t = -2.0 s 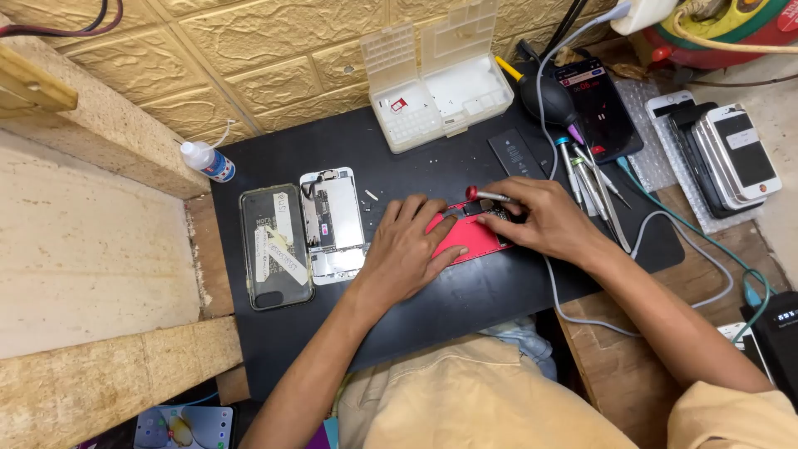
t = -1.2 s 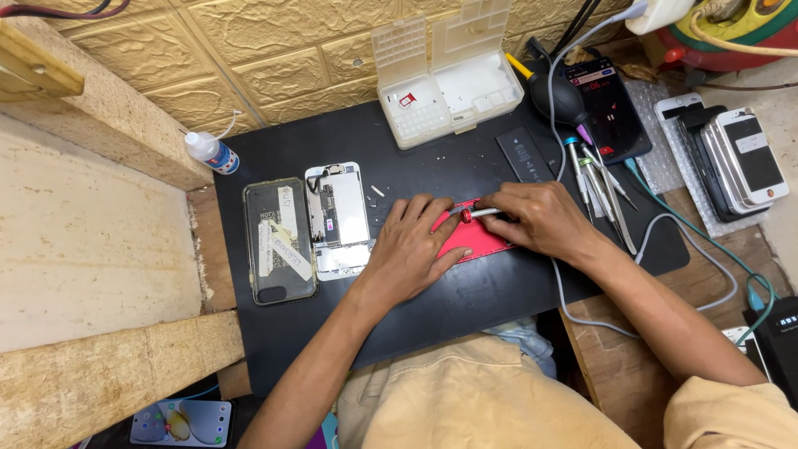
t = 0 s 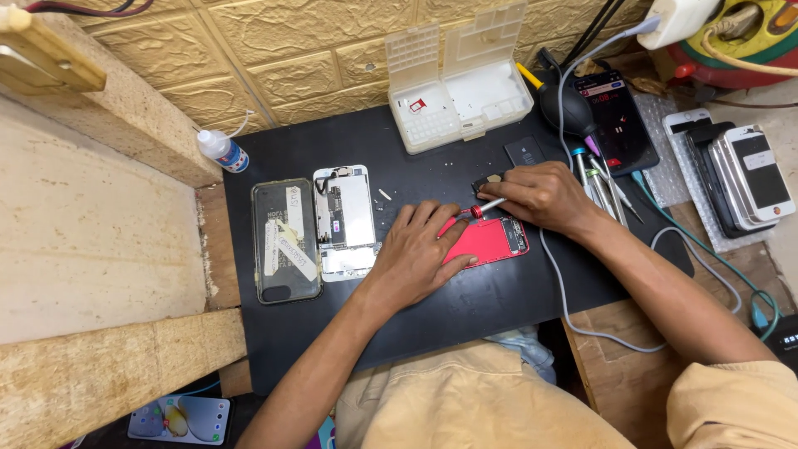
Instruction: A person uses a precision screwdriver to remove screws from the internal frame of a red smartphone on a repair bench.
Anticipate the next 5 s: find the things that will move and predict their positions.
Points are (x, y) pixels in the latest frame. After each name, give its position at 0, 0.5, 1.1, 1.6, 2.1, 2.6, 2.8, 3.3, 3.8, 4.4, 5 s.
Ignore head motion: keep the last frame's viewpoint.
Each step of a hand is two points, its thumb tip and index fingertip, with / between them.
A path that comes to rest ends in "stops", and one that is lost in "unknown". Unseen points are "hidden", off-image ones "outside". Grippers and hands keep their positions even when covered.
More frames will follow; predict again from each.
red-capped precision screwdriver: (497, 202) (534, 179) (517, 177) (518, 171) (519, 172) (525, 167) (564, 150) (538, 168) (547, 176) (539, 187) (545, 185)
left hand: (472, 258)/(466, 225) (473, 257)/(467, 224) (471, 256)/(467, 224) (472, 256)/(465, 224) (471, 256)/(465, 224) (472, 256)/(466, 224) (471, 256)/(466, 224) (471, 256)/(467, 222) (461, 225)/(466, 222) (462, 223)/(470, 222) (469, 223)/(473, 218)
right hand: (487, 192)/(487, 189) (516, 183)/(514, 174) (499, 185)/(498, 172) (499, 179)/(499, 169) (501, 180)/(500, 169) (504, 175)/(500, 160) (534, 154)/(532, 137) (523, 176)/(520, 167) (539, 182)/(530, 177) (527, 191)/(522, 185) (542, 194)/(528, 191)

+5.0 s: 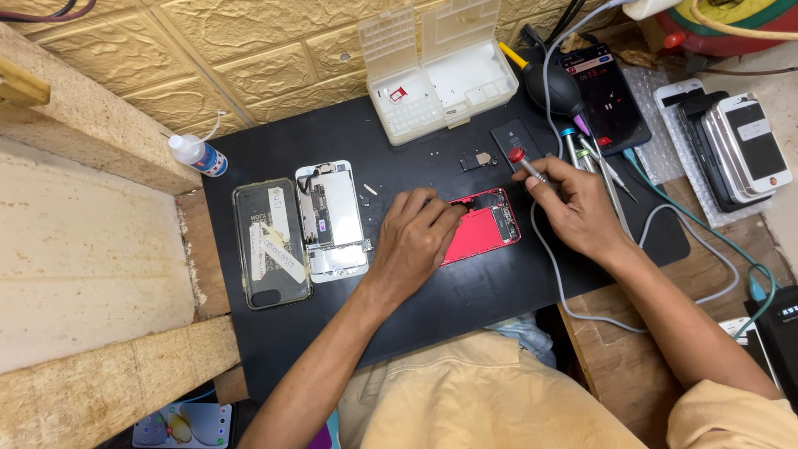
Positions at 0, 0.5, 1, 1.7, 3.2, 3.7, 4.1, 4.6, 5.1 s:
red-capped precision screwdriver: (534, 173) (555, 165) (533, 190) (534, 184) (529, 181) (531, 183) (536, 179) (543, 156) (497, 170)
left hand: (457, 217)/(461, 212) (462, 227)/(457, 217) (472, 264)/(458, 217) stops
right hand: (531, 183)/(517, 180) (539, 171)/(555, 150) (513, 200)/(553, 161) (513, 194)/(551, 159) (515, 193)/(551, 147) (513, 198)/(557, 151) (515, 196)/(569, 142) (523, 175)/(576, 119) (494, 179)/(504, 150)

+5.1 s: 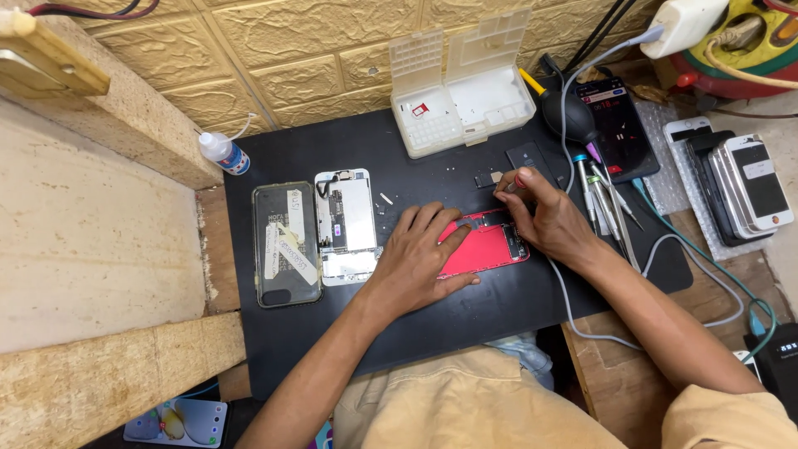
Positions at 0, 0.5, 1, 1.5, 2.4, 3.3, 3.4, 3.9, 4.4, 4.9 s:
red-capped precision screwdriver: (511, 187) (509, 189) (521, 178) (510, 193) (522, 177) (548, 167) (556, 175) (556, 238) stops
right hand: (507, 196)/(520, 168) (499, 196)/(512, 169) (506, 188)/(536, 150) (499, 198)/(515, 177) (515, 194)/(535, 149) (539, 182)/(574, 132) (548, 189)/(597, 136) (540, 248)/(584, 208) stops

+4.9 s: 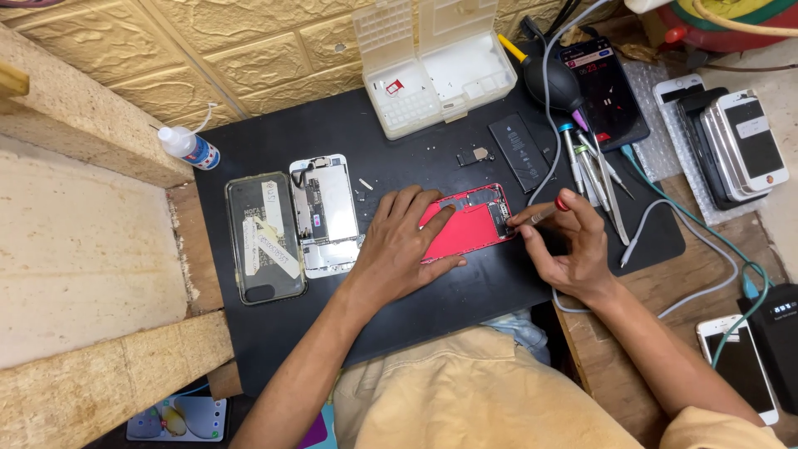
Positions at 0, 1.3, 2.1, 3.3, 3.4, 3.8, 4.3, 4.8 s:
red-capped precision screwdriver: (540, 216) (542, 214) (547, 163) (541, 189) (542, 192) (545, 186) (534, 199) (529, 223)
left hand: (462, 259)/(450, 212) (464, 260)/(451, 212) (460, 268)/(450, 224) (462, 273)/(446, 222) (457, 258)/(448, 221) (447, 231)/(450, 221) stops
right hand: (525, 228)/(565, 185) (522, 229)/(570, 178) (523, 180)/(581, 123) (528, 204)/(570, 149) (526, 207)/(569, 153) (533, 200)/(581, 145) (521, 214)/(563, 160) (526, 233)/(513, 203)

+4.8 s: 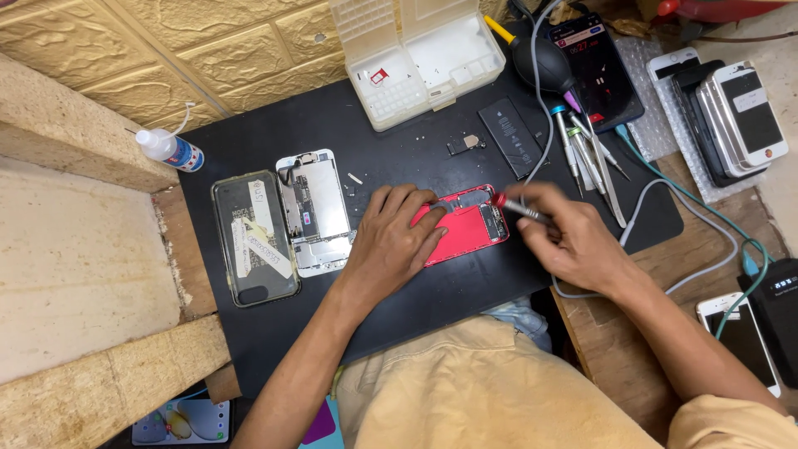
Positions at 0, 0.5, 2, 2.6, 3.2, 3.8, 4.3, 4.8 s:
red-capped precision screwdriver: (525, 211) (501, 222) (494, 210) (502, 206) (515, 158) (520, 156) (539, 155) (531, 165)
oblong silver and black vibration motor: (491, 222) (491, 222) hidden hidden (490, 172) stops
right hand: (522, 221)/(507, 192) (502, 235)/(509, 229) (488, 229)/(506, 225) (495, 221)/(507, 220) (508, 172)/(512, 179) (509, 168)/(514, 176) (522, 166)/(524, 172) (522, 181)/(518, 173)

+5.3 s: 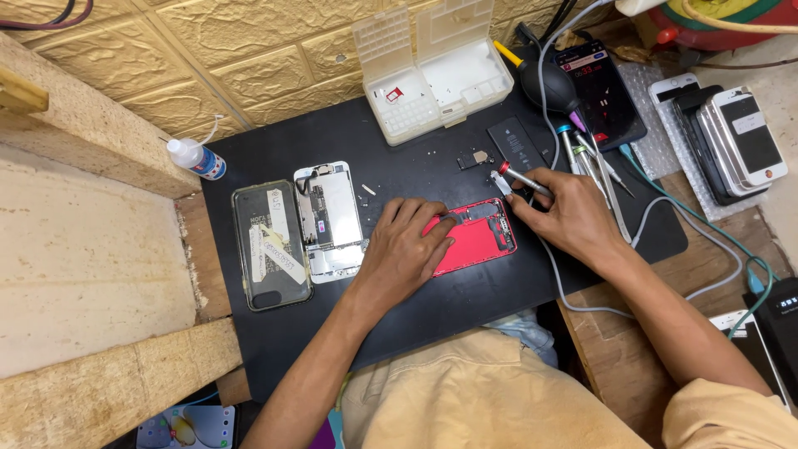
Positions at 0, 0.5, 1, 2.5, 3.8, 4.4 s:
red-capped precision screwdriver: (527, 182) (529, 186) (529, 188) (549, 179) (564, 183) (573, 184)
red smartphone frame: (469, 236) (469, 235) (469, 235) (469, 243) (469, 244) (434, 247)
left hand: (450, 239)/(453, 225) (449, 237)/(453, 225) (450, 239)/(453, 225) (451, 231)/(453, 231) (463, 294)/(464, 219) (457, 268)/(415, 220)
right hand: (512, 204)/(519, 189) (517, 204)/(518, 191) (515, 203)/(515, 193) (536, 184)/(550, 166) (549, 185)/(609, 150) (557, 184)/(612, 157)

